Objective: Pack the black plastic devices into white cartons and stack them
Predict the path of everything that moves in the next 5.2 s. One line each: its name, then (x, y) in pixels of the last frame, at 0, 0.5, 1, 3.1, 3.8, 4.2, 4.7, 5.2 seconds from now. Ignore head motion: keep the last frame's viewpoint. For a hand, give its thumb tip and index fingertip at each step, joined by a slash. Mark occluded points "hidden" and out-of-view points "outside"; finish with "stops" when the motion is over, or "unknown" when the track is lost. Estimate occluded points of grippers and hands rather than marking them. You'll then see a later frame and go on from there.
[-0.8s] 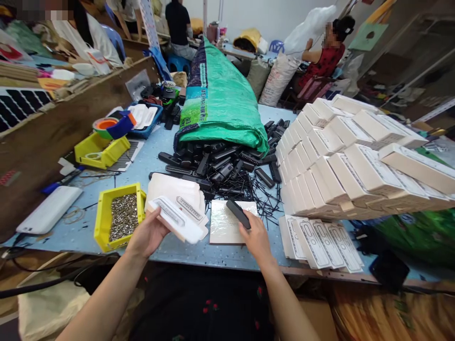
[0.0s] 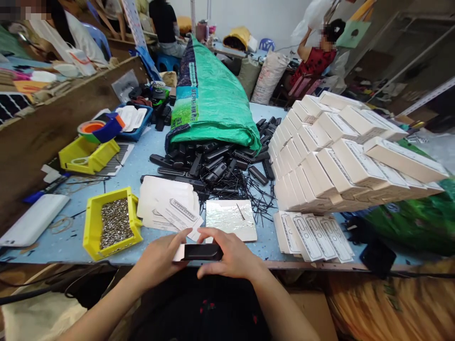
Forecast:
white carton: (182, 251) (192, 232) (193, 233) hidden hidden hidden hidden hidden
black plastic device: (202, 252) (191, 230) (192, 231) hidden hidden hidden hidden hidden
black plastic device: (258, 175) (258, 175) (258, 175) (261, 176) (241, 225) (222, 219) (229, 219) (225, 224)
left hand: (183, 258)/(187, 231) (196, 238)/(191, 216) (199, 240)/(196, 224) (118, 223)/(122, 225) (153, 221)/(153, 220) (204, 230)/(198, 225) (206, 233)/(200, 232) (208, 236)/(199, 234)
right hand: (206, 261)/(200, 227) (236, 213)/(234, 213) (198, 232)/(197, 232) (266, 189)/(266, 178) (242, 215)/(244, 212) (239, 202)/(237, 202) (240, 207)/(239, 208) (238, 207)/(236, 209)

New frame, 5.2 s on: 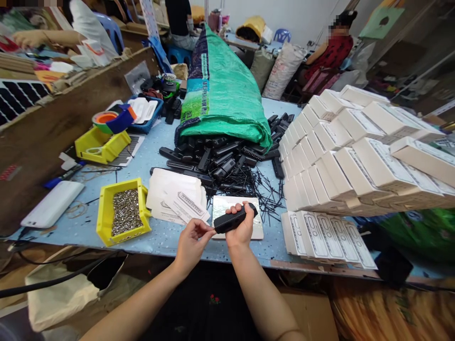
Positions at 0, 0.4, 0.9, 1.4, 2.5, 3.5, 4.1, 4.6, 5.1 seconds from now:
white carton: (187, 206) (188, 213) (191, 235) (197, 241) (217, 229) (204, 226) (206, 224) (195, 217) (206, 227)
black plastic device: (233, 220) (248, 214) (237, 213) (237, 213) (238, 225) (205, 225) stops
thin black stick: hidden hidden hidden hidden hidden (262, 198) (224, 214) (242, 200) (218, 214)
left hand: (215, 230)/(206, 228) (179, 213)/(189, 206) (202, 246)/(207, 217) (210, 242)/(205, 208) (207, 242)/(197, 217) (208, 235)/(201, 209) (209, 234)/(203, 205) (203, 223)/(195, 200) (208, 235)/(205, 212)
right hand: (247, 204)/(244, 206) (242, 204)/(245, 201) (198, 236)/(200, 227) (212, 227)/(204, 214) (221, 237)/(227, 214) (265, 198)/(262, 200) (231, 206)/(231, 202) (240, 201)/(235, 197) (226, 212)/(225, 208)

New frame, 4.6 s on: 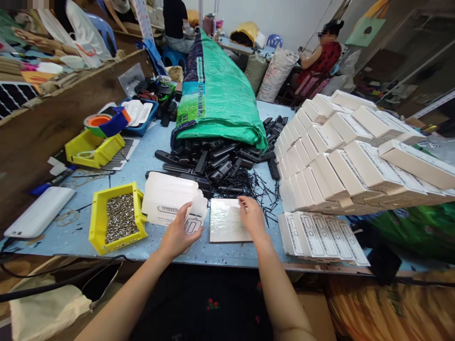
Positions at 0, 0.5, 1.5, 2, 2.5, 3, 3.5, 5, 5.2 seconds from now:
white carton: (193, 221) (205, 230) (211, 240) (303, 224) (303, 233) (303, 233) (303, 233) hidden hidden
white carton: (171, 200) (171, 200) (171, 200) (171, 200) (171, 200) (171, 200) (171, 200) (188, 247) (191, 244)
black plastic device: hidden hidden hidden hidden hidden (254, 200) (232, 217) (241, 213) (241, 213)
thin black stick: (240, 202) (216, 217) hidden hidden hidden hidden hidden hidden hidden
left hand: (201, 227)/(192, 204) (206, 238)/(203, 215) (211, 230)/(198, 206) unknown
right hand: (237, 203)/(232, 199) (225, 214)/(223, 210) (200, 259)/(215, 214) (288, 225)/(298, 210) (234, 162)/(240, 159) (259, 190)/(257, 187) (238, 205)/(240, 204) (211, 224)/(203, 215) (204, 233)/(194, 224)

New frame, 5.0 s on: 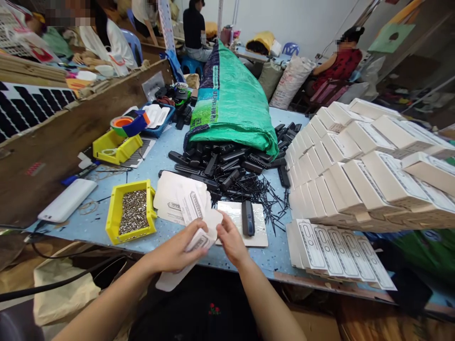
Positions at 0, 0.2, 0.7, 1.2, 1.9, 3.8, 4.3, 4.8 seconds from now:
white carton: (193, 246) (197, 243) (191, 235) (208, 226) (202, 229) hidden hidden hidden
black plastic device: (247, 218) (247, 218) (250, 221) (233, 222) (201, 227) hidden hidden hidden
row of white cartons: (338, 253) (338, 253) (338, 253) (338, 253) (338, 253) (335, 250) (338, 253) (348, 257)
left hand: (205, 248)/(207, 228) (214, 244)/(203, 204) (185, 215)/(184, 202) (202, 239)/(193, 220) (203, 239)/(200, 213) unknown
right hand: (217, 226)/(211, 216) (210, 234)/(201, 224) (256, 225)/(243, 220) (220, 234)/(226, 210) (229, 199)/(230, 191) (371, 256)/(372, 250) (379, 258)/(368, 253) (400, 254)/(397, 247)

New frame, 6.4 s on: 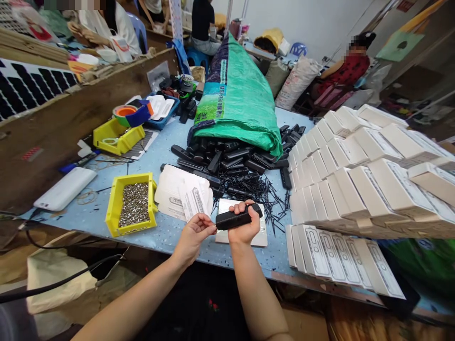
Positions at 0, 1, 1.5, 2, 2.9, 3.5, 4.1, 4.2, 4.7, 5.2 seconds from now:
white carton: (197, 201) (193, 200) (192, 237) (202, 241) (201, 223) (203, 224) (209, 225) (206, 223) (206, 224) (208, 230)
black plastic device: (237, 218) (245, 223) (247, 221) (247, 221) (232, 228) (203, 222) (210, 224) (206, 221) hidden hidden
thin black stick: hidden hidden hidden hidden hidden (269, 215) (234, 214) (212, 223) hidden hidden
left hand: (218, 226)/(210, 222) (189, 208)/(194, 208) (200, 250)/(202, 214) (218, 241)/(208, 200) (204, 238)/(196, 216) (209, 235)/(202, 215) (211, 235)/(206, 211) (211, 232)/(205, 209) (213, 232)/(201, 198) (215, 230)/(204, 202)
right hand: (249, 207)/(246, 204) (246, 213)/(248, 207) (206, 241)/(211, 242) (215, 229)/(205, 218) (217, 242)/(226, 214) (273, 218)/(266, 215) (240, 216)/(241, 207) (218, 223)/(217, 218) (208, 222)/(203, 215) (203, 240)/(205, 217)

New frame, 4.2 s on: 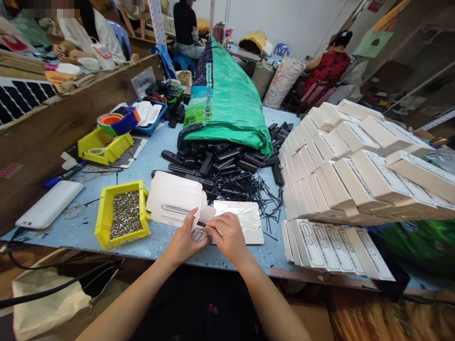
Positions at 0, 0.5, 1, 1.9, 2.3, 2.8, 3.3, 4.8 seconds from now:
white carton: (201, 226) (202, 227) (203, 233) (342, 252) stops
black plastic device: hidden hidden hidden (232, 194) (234, 189) (236, 190) (227, 219) (255, 217)
left hand: (206, 235)/(200, 212) (208, 234)/(195, 202) (211, 233)/(198, 205) (135, 212)/(134, 215) (166, 224)/(167, 220) (182, 221)/(183, 220) (206, 230)/(199, 223) (175, 214)/(177, 212)
right hand: (212, 225)/(211, 220) (202, 226)/(198, 219) (198, 243)/(199, 220) (244, 199)/(236, 190) (239, 193)/(238, 183) (244, 194)/(244, 180) (242, 205)/(241, 208) (262, 200)/(265, 204)

